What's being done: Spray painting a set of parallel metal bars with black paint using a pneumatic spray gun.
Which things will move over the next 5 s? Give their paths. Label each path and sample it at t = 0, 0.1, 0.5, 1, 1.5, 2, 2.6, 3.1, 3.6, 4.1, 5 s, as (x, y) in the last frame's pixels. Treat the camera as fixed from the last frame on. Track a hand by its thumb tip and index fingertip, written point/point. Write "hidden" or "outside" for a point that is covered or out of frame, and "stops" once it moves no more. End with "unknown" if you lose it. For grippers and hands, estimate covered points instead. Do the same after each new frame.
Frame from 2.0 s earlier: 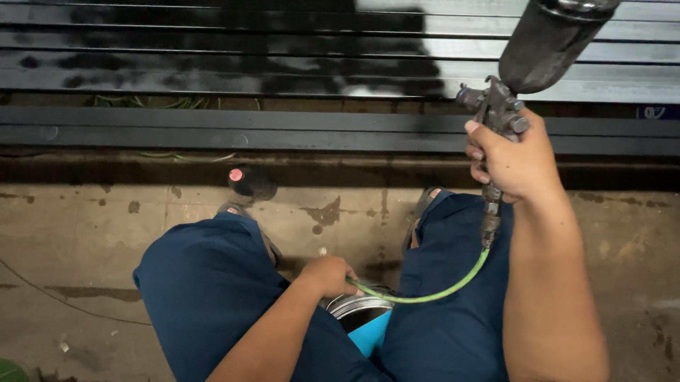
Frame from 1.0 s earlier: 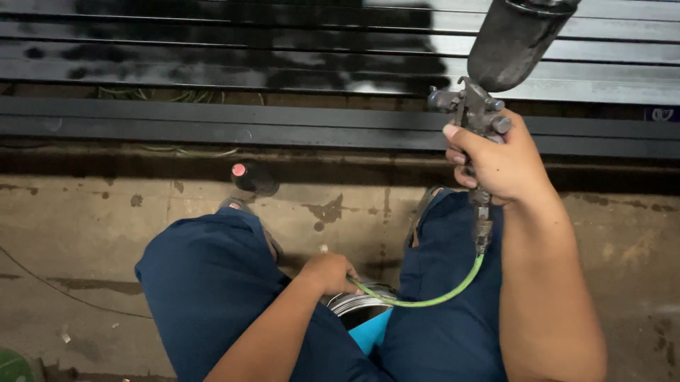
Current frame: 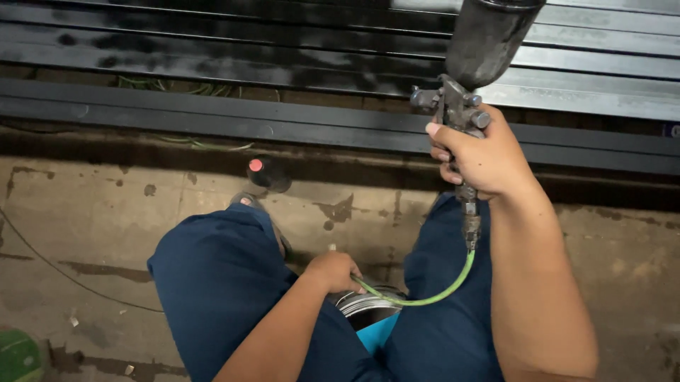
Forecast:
metal spray gun with paint cup: (458, 101) (466, 102) (502, 111) (468, 107) (447, 101) (455, 94) (448, 84) (534, 37) (510, 16) (479, 19) outside
green air hose: (421, 302) (424, 302) (431, 304) (421, 305) (412, 305) (415, 298) (405, 291) (418, 259) (421, 253) (429, 281) (433, 262)
left hand: (362, 289)/(359, 278) (362, 289)/(360, 279) (366, 290)/(362, 280) (362, 290)/(359, 279) (358, 293)/(355, 280) (355, 295)/(353, 284) (350, 289)/(349, 279) (372, 266)/(361, 266) (376, 267)/(367, 266) (357, 273)/(347, 278) (388, 268)/(370, 262)
right hand: (430, 133)/(433, 135) (437, 132)/(439, 136) (471, 130)/(470, 136) (440, 130)/(444, 137) (420, 130)/(418, 135) (425, 121)/(429, 124) (420, 94)/(424, 99) (501, 45)/(488, 60) (480, 25)/(478, 57) (451, 32)/(453, 57) outside/(478, 25)

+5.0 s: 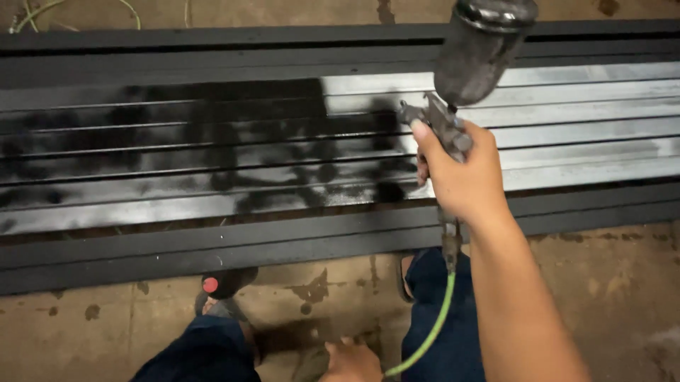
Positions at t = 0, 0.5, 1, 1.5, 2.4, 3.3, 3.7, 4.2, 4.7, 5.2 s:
metal spray gun with paint cup: (447, 121) (442, 124) (433, 124) (433, 120) (437, 115) (451, 107) (440, 113) (438, 114) (405, 117) (406, 115)
green air hose: (425, 347) (431, 347) (428, 344) (426, 341) (420, 337) (419, 328) (428, 333) (427, 334) (422, 338) (419, 336)
left hand: (379, 367)/(358, 357) (368, 355)/(357, 354) (355, 347)/(337, 352) (359, 349)/(343, 356) (379, 368)/(354, 344) (381, 365)/(360, 350) (381, 364)/(357, 340) (382, 367)/(359, 338) (379, 366)/(362, 346) (384, 370)/(361, 346)
right hand: (418, 123)/(423, 146) (417, 136)/(421, 164) (411, 135)/(416, 157) (412, 129)/(418, 156) (417, 126)/(425, 149) (429, 116)/(434, 136) (417, 122)/(420, 147) (415, 125)/(416, 144) (382, 128)/(391, 153) (381, 126)/(388, 151)

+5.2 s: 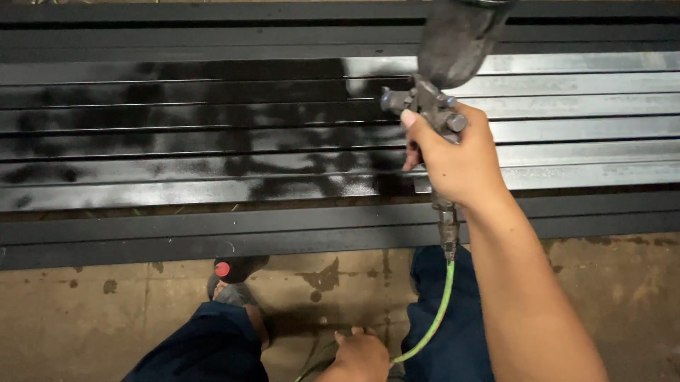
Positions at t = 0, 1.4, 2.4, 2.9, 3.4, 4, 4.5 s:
metal spray gun with paint cup: (436, 102) (433, 97) (435, 84) (439, 80) (438, 79) (448, 73) (444, 73)
green air hose: (430, 333) (426, 330) (416, 322) (418, 317) (419, 317) (420, 309) (421, 308)
left hand: (393, 365)/(370, 338) (389, 367)/(373, 346) (391, 357)/(369, 333) (379, 351)/(374, 334) (386, 347)/(372, 331) (380, 355)/(375, 331) (375, 344)/(372, 329)
right hand: (408, 114)/(413, 141) (406, 107)/(410, 132) (409, 89)/(403, 99) (413, 90)/(419, 111) (412, 87)/(417, 112) (423, 82)/(428, 107) (420, 81)/(424, 106)

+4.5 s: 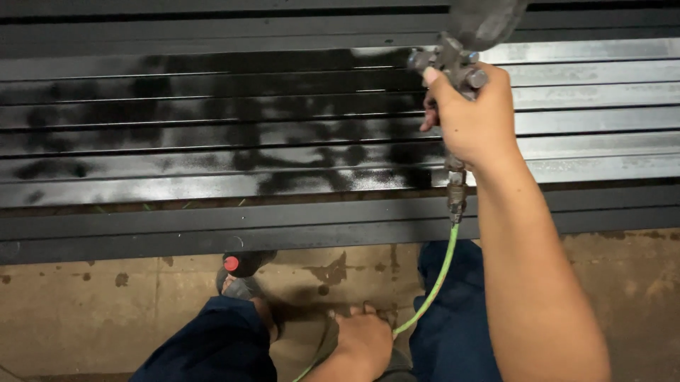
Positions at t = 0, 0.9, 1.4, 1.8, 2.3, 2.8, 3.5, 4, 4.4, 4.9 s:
metal spray gun with paint cup: (456, 62) (445, 52) (473, 51) (477, 53) (496, 55) (491, 57) (489, 63) (520, 57) (594, 128) (576, 140)
green air hose: (428, 302) (416, 299) (424, 294) (431, 301) (435, 303) (439, 309) (441, 311) (438, 313) (454, 351) (450, 350)
left hand: (382, 338)/(379, 322) (389, 335)/(374, 312) (387, 336)/(378, 319) (380, 335)/(384, 333) (382, 338)/(383, 329) (396, 328)/(385, 331) (395, 329)/(386, 336) (398, 330)/(387, 330) (392, 334)/(388, 341) (393, 342)/(392, 358)
right hand: (430, 70)/(434, 97) (420, 59)/(421, 79) (448, 57)/(449, 77) (450, 65)/(449, 83) (471, 66)/(474, 90) (464, 70)/(470, 84) (461, 74)/(468, 85) (490, 60)/(467, 80) (577, 122)/(545, 145) (559, 142)/(559, 148)

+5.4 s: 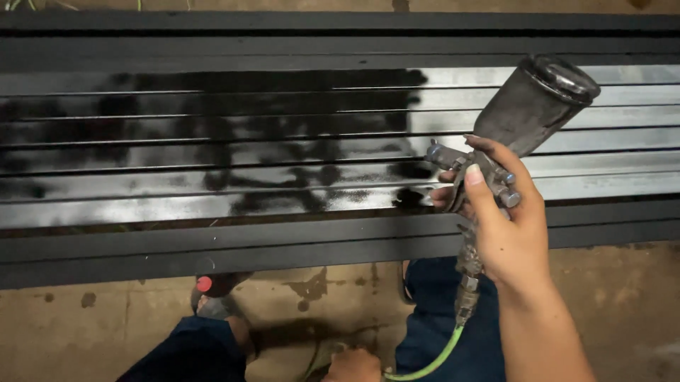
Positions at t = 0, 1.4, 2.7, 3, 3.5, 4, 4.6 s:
metal spray gun with paint cup: (489, 170) (507, 188) (463, 191) (438, 189) (484, 178) (508, 180) (544, 174)
green air hose: (423, 372) outside outside outside outside outside (444, 374)
left hand: (363, 356)/(364, 366) (381, 378)/outside outside outside outside/(375, 378) outside outside/(380, 375)
right hand: (471, 168)/(468, 145) (480, 189)/(479, 160) (438, 198)/(435, 169) (416, 195)/(410, 162) (460, 177)/(459, 151) (482, 181)/(483, 151) (520, 173)/(528, 146)

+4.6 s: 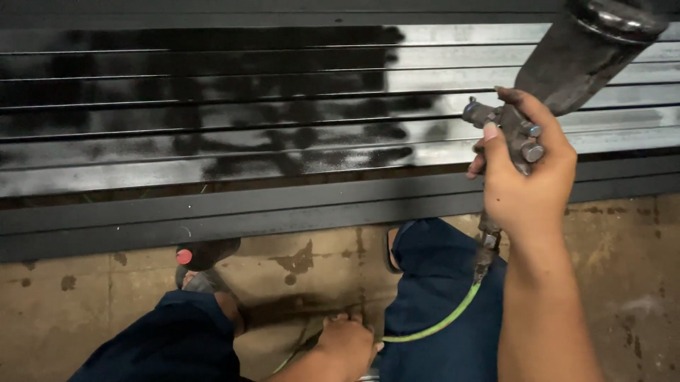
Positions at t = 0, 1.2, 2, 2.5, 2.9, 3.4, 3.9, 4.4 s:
metal spray gun with paint cup: (515, 123) (516, 135) (522, 137) (528, 138) (525, 138) (512, 139) (482, 140) (517, 144)
green air hose: (425, 333) (429, 355) (432, 355) (435, 356) (433, 356) (434, 359) (432, 365) (442, 367)
left hand: (382, 343)/(365, 338) (382, 355)/(367, 356) (382, 353)/(368, 356) (382, 354)/(368, 356) (381, 354)/(367, 359) (381, 356)/(369, 358) (381, 359)/(367, 361) (387, 361)/(378, 355)
right hand: (492, 123)/(499, 96) (491, 139)/(493, 111) (497, 137)/(498, 110) (503, 137)/(506, 111) (499, 137)/(503, 111) (485, 142)/(487, 114) (459, 148)/(457, 116) (491, 147)/(491, 119)

